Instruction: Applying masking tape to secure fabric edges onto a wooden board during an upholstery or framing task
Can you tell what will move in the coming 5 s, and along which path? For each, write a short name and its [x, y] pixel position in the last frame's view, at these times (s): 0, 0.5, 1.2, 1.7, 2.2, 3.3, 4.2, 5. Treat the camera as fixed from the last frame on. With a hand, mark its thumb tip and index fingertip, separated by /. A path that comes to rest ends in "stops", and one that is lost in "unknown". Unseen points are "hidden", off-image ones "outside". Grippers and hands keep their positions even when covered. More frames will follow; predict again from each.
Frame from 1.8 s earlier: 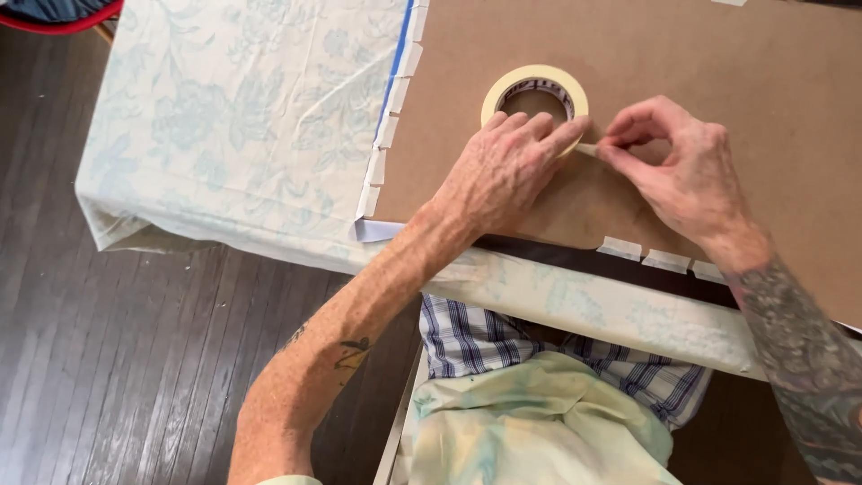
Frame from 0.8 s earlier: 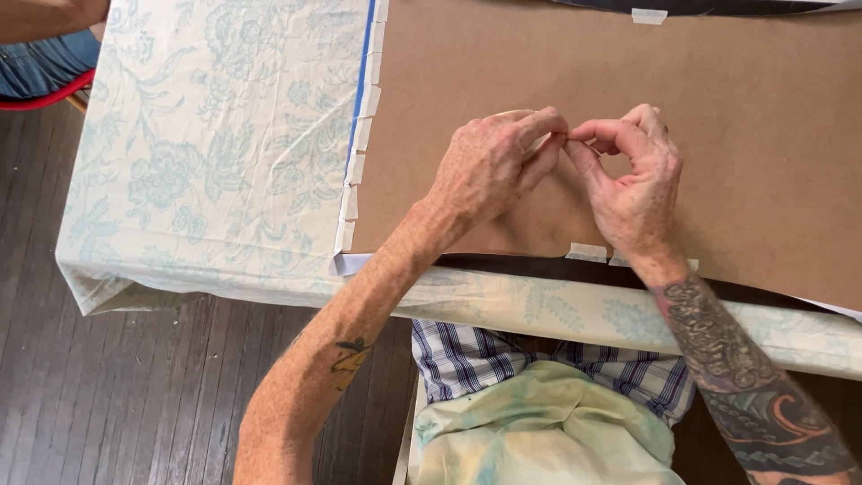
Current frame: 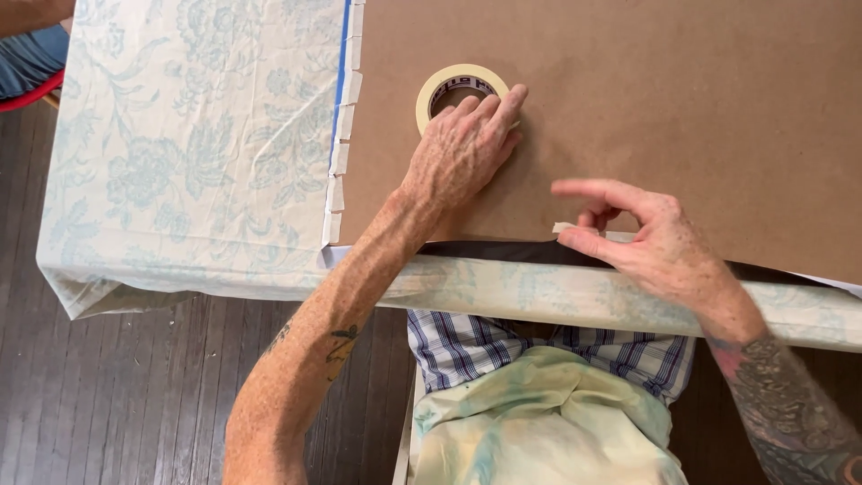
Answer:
short strip of masking tape: [563, 228] [548, 231] [541, 237] [535, 235] [540, 245] [533, 243] stops
left hand: [514, 130]/[518, 90] [555, 233]/[533, 237] [529, 234]/[518, 239] [527, 231]/[510, 238] [539, 237]/[515, 243] [530, 231]/[508, 242] [511, 239]/[510, 239] [526, 248]/[524, 240]
right hand: [564, 240]/[554, 197] [550, 232]/[546, 225] [547, 235]/[543, 223] [557, 231]/[553, 222] [546, 238]/[550, 239] [539, 238]/[550, 240] [551, 247]/[546, 242] [549, 248]/[550, 240]

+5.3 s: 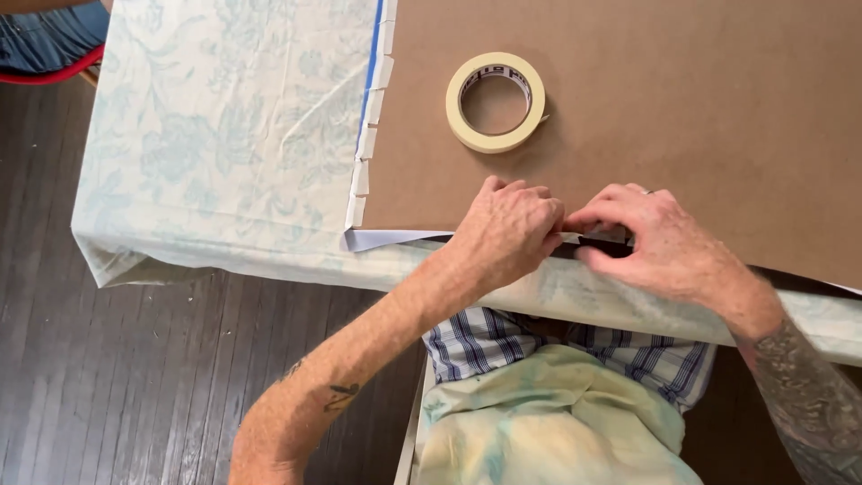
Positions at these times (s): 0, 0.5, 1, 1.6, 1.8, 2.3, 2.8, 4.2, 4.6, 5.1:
short strip of masking tape: [570, 237] [560, 235] [559, 236] [554, 232] [553, 230] [553, 228] [551, 227] [554, 232] stops
left hand: [560, 235]/[547, 232] [550, 234]/[541, 232] [546, 238]/[540, 234] [552, 233]/[535, 235] [550, 230]/[530, 234] [549, 229]/[533, 231] [543, 231]/[529, 218] [526, 228]/[518, 218] [534, 233]/[518, 211] [535, 236]/[524, 212]
right hand: [580, 254]/[565, 226] [572, 240]/[570, 238] [568, 241]/[582, 242] [566, 238]/[577, 240] [561, 238]/[574, 243] [556, 239]/[570, 239] [558, 244]/[569, 231] [579, 232]/[592, 221] [574, 235]/[592, 222] [574, 246]/[586, 220]

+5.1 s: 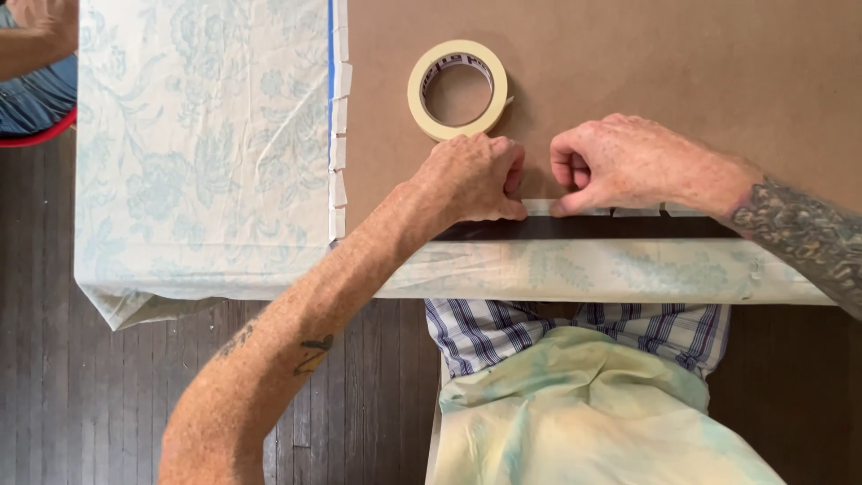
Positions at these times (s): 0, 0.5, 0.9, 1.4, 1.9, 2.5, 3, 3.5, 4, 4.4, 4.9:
roll of masking tape: [458, 90] [458, 90] [458, 90] [458, 90] [477, 90] [515, 100] [517, 105] [507, 62] [503, 67] stops
short strip of masking tape: hidden hidden hidden hidden [536, 102] [601, 101] [588, 86] [556, 200] [505, 204] stops
left hand: [523, 211]/[508, 188] [526, 228]/[526, 194] [545, 256]/[532, 204] [465, 161]/[473, 108] [508, 127]/[524, 87] [574, 112]/[579, 101] [585, 75]/[584, 77] [555, 86]/[578, 26] [518, 210]/[494, 208] [493, 204]/[485, 211] [493, 201]/[487, 212]
right hand: [562, 215]/[572, 187] [580, 198]/[562, 177] [595, 208]/[576, 193] [547, 146]/[541, 97] [552, 106]/[555, 87] [579, 108]/[588, 90] [597, 88]/[600, 85] [547, 215]/[534, 188] [515, 206]/[511, 204] [509, 208]/[514, 207] [507, 210]/[515, 186]

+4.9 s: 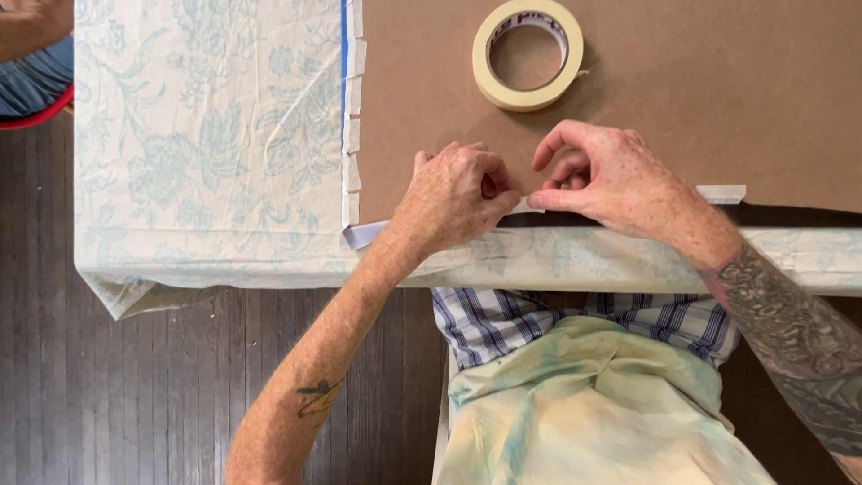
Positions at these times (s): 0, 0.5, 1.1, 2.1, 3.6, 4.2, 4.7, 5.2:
left hand: [512, 196]/[505, 206] [509, 201]/[506, 201] [511, 204]/[509, 199] [514, 209]/[511, 208] [510, 201]/[514, 182] [508, 201]/[515, 181] [507, 198]/[512, 179] [502, 193]/[503, 179]
right hand: [528, 205]/[536, 180] [535, 204]/[537, 181] [534, 203]/[534, 181] [544, 209]/[531, 195] [526, 204]/[539, 205] stops

